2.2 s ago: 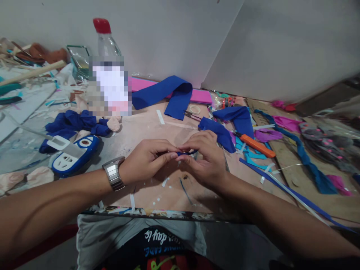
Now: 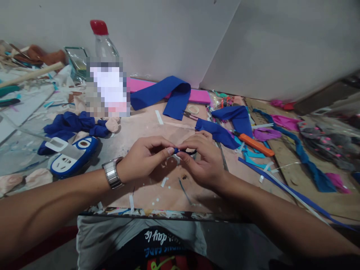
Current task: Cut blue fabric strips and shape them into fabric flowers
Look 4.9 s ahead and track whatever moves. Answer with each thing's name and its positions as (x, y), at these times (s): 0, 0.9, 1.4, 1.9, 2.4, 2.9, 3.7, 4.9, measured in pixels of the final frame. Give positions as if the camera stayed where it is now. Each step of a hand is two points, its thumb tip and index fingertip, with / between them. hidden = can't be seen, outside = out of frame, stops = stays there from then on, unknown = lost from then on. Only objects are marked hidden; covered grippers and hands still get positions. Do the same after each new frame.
left hand: (177, 150)/(177, 153) (175, 151)/(180, 155) (176, 156)/(181, 163) (180, 166)/(193, 162) (180, 155)/(184, 153) (179, 154)/(179, 152) (179, 157)/(180, 154) (176, 151)/(183, 154)
right hand: (176, 153)/(178, 150) (174, 157)/(180, 150) (174, 157)/(179, 151) (176, 156)/(181, 151) (175, 159)/(180, 153) (175, 160)/(180, 152) (178, 156)/(181, 154) (178, 153)/(181, 153)

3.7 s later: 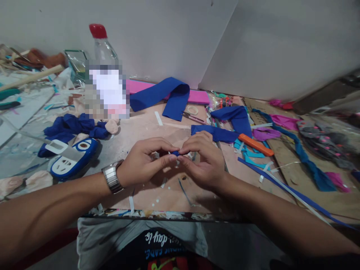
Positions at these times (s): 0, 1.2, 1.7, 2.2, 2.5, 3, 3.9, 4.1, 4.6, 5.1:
left hand: (178, 158)/(179, 155) (176, 152)/(182, 155) (174, 154)/(182, 154) (175, 155)/(182, 156) (175, 153)/(174, 151) (176, 155)/(178, 152) (173, 153)/(179, 152) (175, 156)/(181, 153) (174, 150)/(179, 153) (176, 156)/(184, 155)
right hand: (177, 156)/(181, 155) (177, 154)/(180, 154) (177, 155)/(178, 153) (178, 154)/(172, 150) (177, 153)/(174, 150) (176, 156)/(174, 151) (175, 155)/(178, 150) (175, 156)/(178, 150) (176, 156)/(177, 151) (176, 155)/(175, 149)

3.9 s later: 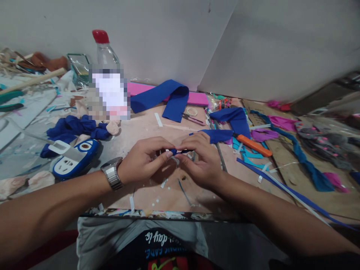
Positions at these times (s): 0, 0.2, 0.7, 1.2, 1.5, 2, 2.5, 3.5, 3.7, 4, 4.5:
left hand: (173, 154)/(178, 153) (175, 156)/(180, 154) (173, 151)/(178, 153) (176, 157)/(183, 155) (175, 155)/(184, 159) (175, 152)/(177, 150) (174, 151)/(177, 152) (173, 151)/(178, 150) (174, 152)/(178, 152) (175, 158)/(178, 154) (173, 154)/(180, 150)

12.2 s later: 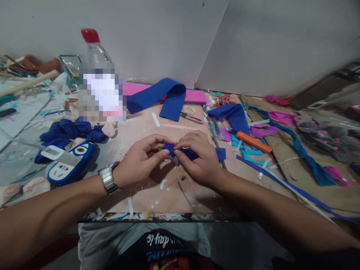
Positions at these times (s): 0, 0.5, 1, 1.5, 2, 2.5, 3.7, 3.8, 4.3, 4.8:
left hand: (172, 151)/(173, 143) (171, 151)/(174, 147) (173, 154)/(176, 146) (172, 152)/(172, 142) (173, 155)/(172, 146) (171, 150)/(172, 142) (171, 151)/(173, 142) (172, 151)/(174, 142) (170, 153)/(182, 144) (171, 154)/(181, 140)

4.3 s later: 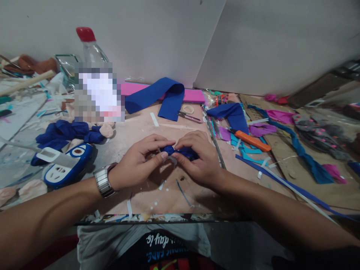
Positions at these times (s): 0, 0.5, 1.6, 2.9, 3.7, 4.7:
left hand: (169, 153)/(180, 144) (170, 154)/(180, 140) (172, 158)/(173, 147) (168, 154)/(172, 150) (166, 155)/(169, 146) (165, 154)/(171, 141)

